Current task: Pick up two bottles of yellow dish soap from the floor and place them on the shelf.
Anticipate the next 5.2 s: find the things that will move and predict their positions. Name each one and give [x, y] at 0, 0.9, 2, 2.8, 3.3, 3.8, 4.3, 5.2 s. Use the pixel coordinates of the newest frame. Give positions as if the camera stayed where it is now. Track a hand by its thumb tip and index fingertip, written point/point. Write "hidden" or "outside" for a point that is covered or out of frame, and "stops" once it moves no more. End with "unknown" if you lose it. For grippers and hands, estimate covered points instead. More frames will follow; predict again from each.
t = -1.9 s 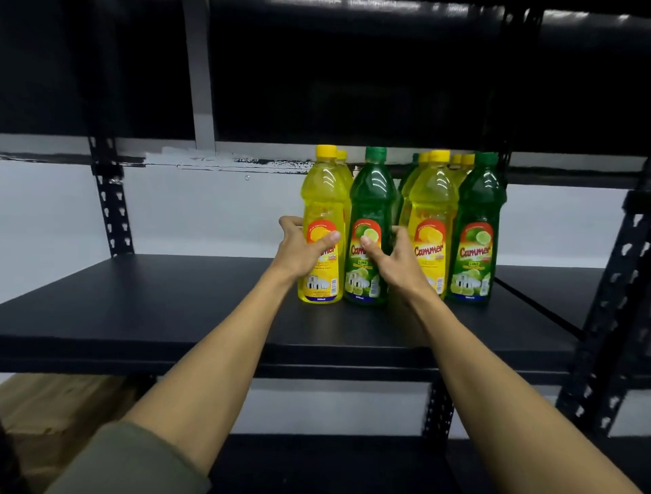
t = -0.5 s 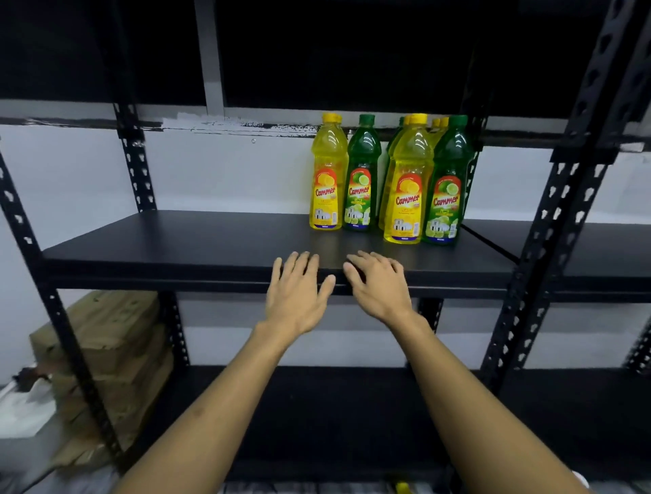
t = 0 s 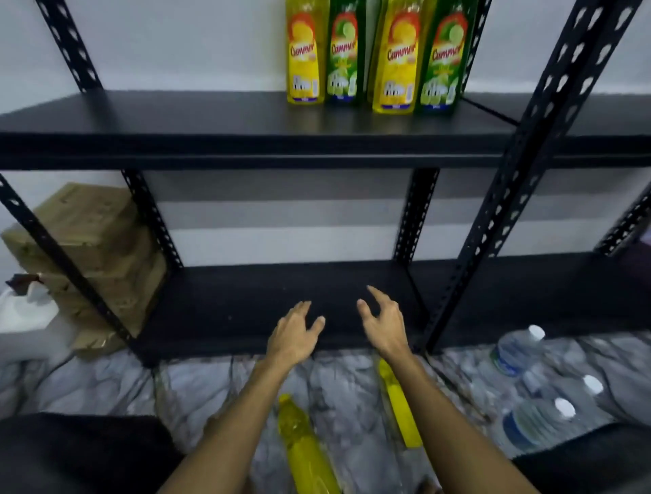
yellow dish soap bottle: [307, 453] [302, 441] [314, 413] [271, 221] outside outside [299, 1] [299, 15]
yellow dish soap bottle: [401, 405] [392, 388] [342, 405] [340, 221] outside outside [346, 4] [344, 13]
left hand: [323, 316]/[307, 299] [306, 428]/[277, 403] [322, 402]/[317, 412] [298, 189]/[298, 207] outside [315, 2]/[286, 14] [312, 59]/[290, 36] [271, 109]/[258, 107]
right hand: [359, 301]/[368, 287] [383, 413]/[410, 400] [340, 408]/[342, 412] [337, 216]/[343, 216] outside [341, 20]/[365, 8] [338, 26]/[367, 31] [316, 104]/[328, 103]

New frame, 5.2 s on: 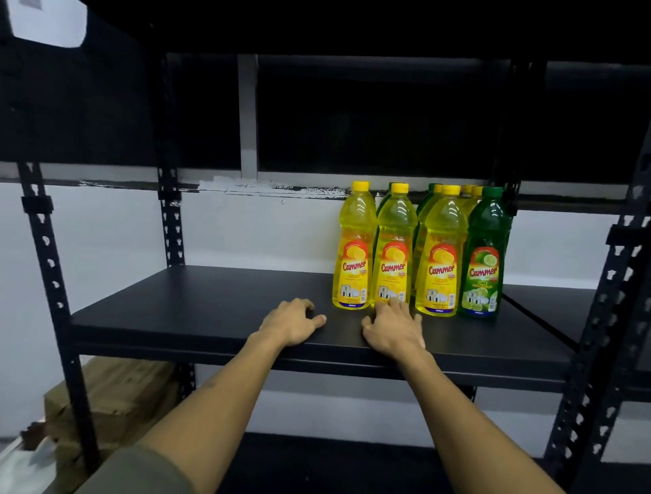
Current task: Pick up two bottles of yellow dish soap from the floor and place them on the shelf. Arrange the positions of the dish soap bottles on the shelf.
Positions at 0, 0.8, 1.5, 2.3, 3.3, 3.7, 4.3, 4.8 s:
yellow dish soap bottle: [355, 247] [305, 247] [194, 226] [199, 219] stops
yellow dish soap bottle: [394, 249] [394, 249] [394, 249] [394, 249] [338, 248] [239, 238] [184, 228] [179, 228]
left hand: [325, 315]/[311, 307] [310, 287]/[301, 272] [179, 283]/[170, 276] [238, 289]/[230, 288] [335, 291]/[329, 279] [216, 291]/[200, 293] [181, 284]/[164, 280] [180, 287]/[161, 280]
right hand: [366, 316]/[376, 310] [297, 266]/[318, 257] [190, 244]/[208, 238] [269, 291]/[280, 288] [331, 274]/[349, 259] [233, 266]/[249, 256] [177, 252]/[197, 243] [176, 251]/[197, 243]

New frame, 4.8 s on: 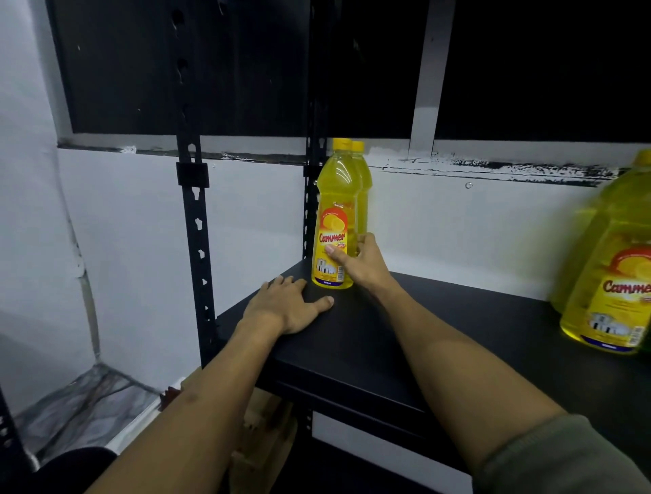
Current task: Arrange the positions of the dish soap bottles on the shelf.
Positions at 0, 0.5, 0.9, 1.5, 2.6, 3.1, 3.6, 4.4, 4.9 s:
yellow dish soap bottle: [620, 260] [620, 260] [620, 260] [640, 254] [379, 242] [313, 224] stops
left hand: [332, 296]/[304, 279] [332, 295]/[306, 277] [325, 289]/[304, 290] [646, 313]/[586, 281] [323, 299]/[300, 292] [304, 306]/[284, 296] [312, 308]/[287, 285] [352, 325]/[324, 331] outside/[600, 365]
right hand: [327, 246]/[348, 235] [323, 244]/[337, 235] [334, 247]/[347, 247] outside [366, 279]/[378, 259] [299, 260]/[317, 246] [306, 261]/[317, 248] [385, 324]/[399, 320] outside

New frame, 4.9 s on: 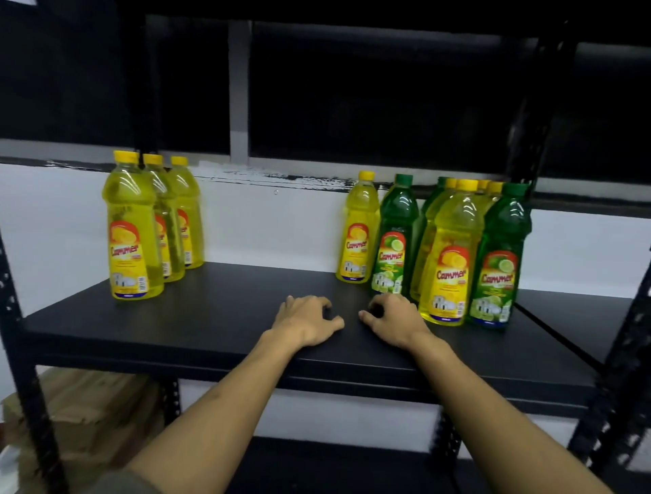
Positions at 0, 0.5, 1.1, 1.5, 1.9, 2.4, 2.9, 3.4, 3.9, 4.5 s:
green dish soap bottle: [395, 236] [392, 232] [355, 239] [272, 231] [234, 220] [231, 216] [225, 215] [226, 216] [233, 211] [233, 211]
left hand: [342, 317]/[330, 304] [380, 289]/[361, 269] [353, 275]/[344, 265] [244, 277]/[234, 271] [222, 285]/[213, 276] [223, 286]/[213, 277] [221, 287]/[212, 277] [223, 288]/[213, 278] [233, 293]/[229, 292] [438, 295]/[418, 274]
right hand: [358, 312]/[369, 317] [385, 270]/[405, 245] [344, 256]/[368, 246] [263, 251]/[277, 243] [228, 239]/[245, 233] [232, 238]/[246, 232] [223, 231]/[242, 232] [232, 243]/[256, 240] [278, 302]/[291, 304] [481, 284]/[504, 283]

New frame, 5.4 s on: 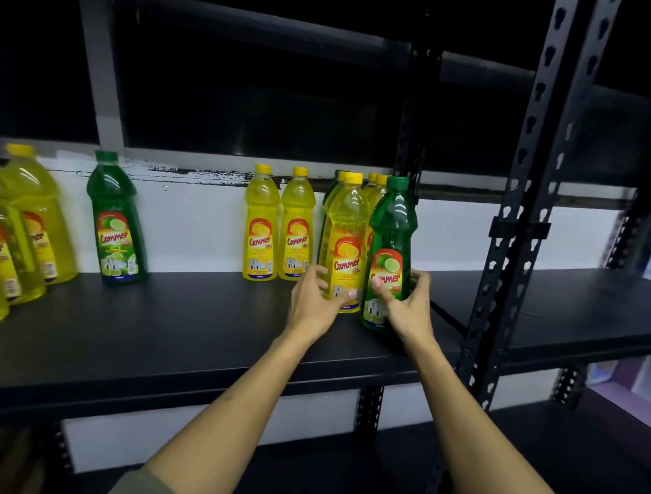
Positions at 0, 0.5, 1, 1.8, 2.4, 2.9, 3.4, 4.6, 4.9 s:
green dish soap bottle: [389, 255] [281, 261] [112, 251] [84, 229] stops
yellow dish soap bottle: [346, 242] [346, 242] [346, 242] [346, 242] [346, 242] [346, 242] [346, 242] [396, 246] [395, 242]
yellow dish soap bottle: [274, 248] [274, 248] [274, 248] [274, 248] [274, 248] [274, 248] [274, 248] [319, 237] [268, 234]
left hand: [355, 292]/[327, 273] [296, 322]/[281, 287] [100, 331]/[85, 329] [66, 330]/[62, 309] [67, 329]/[62, 308] [74, 325]/[64, 311] [234, 315]/[219, 312] [323, 274]/[298, 245] [277, 269]/[258, 243]
right hand: [371, 277]/[401, 273] [272, 296]/[307, 282] [107, 286]/[143, 269] [75, 263]/[106, 247] [76, 263]/[105, 248] [101, 278]/[145, 261] [332, 270]/[344, 271] [377, 267]/[409, 246] [383, 246]/[418, 231]

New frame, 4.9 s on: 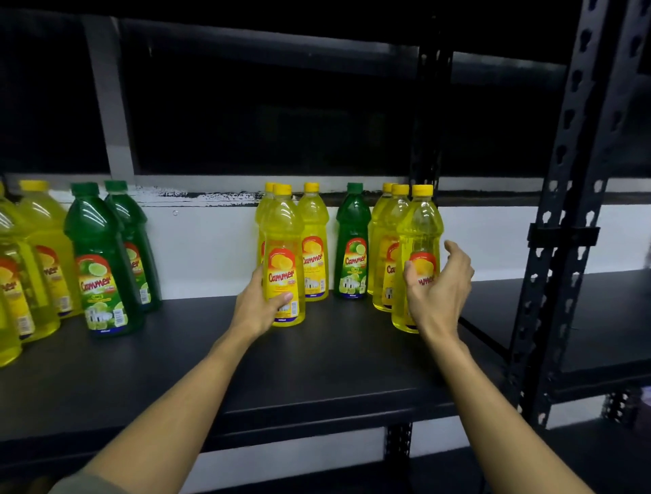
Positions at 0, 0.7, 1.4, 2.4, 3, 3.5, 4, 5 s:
green dish soap bottle: [353, 242] [353, 247] [335, 264] [171, 288] [114, 281] [107, 272] [108, 267] [104, 268]
left hand: [293, 293]/[271, 266] [305, 332]/[275, 303] [324, 331]/[295, 292] [126, 363]/[110, 333] [21, 385]/[17, 369] [49, 374]/[31, 361] [43, 377]/[28, 365] [41, 377]/[25, 364]
right hand: [407, 263]/[445, 244] [337, 220]/[363, 182] [311, 233]/[347, 182] [108, 328]/[143, 304] [40, 334]/[76, 316] [41, 334]/[79, 304] [47, 328]/[83, 307] [25, 328]/[101, 301]

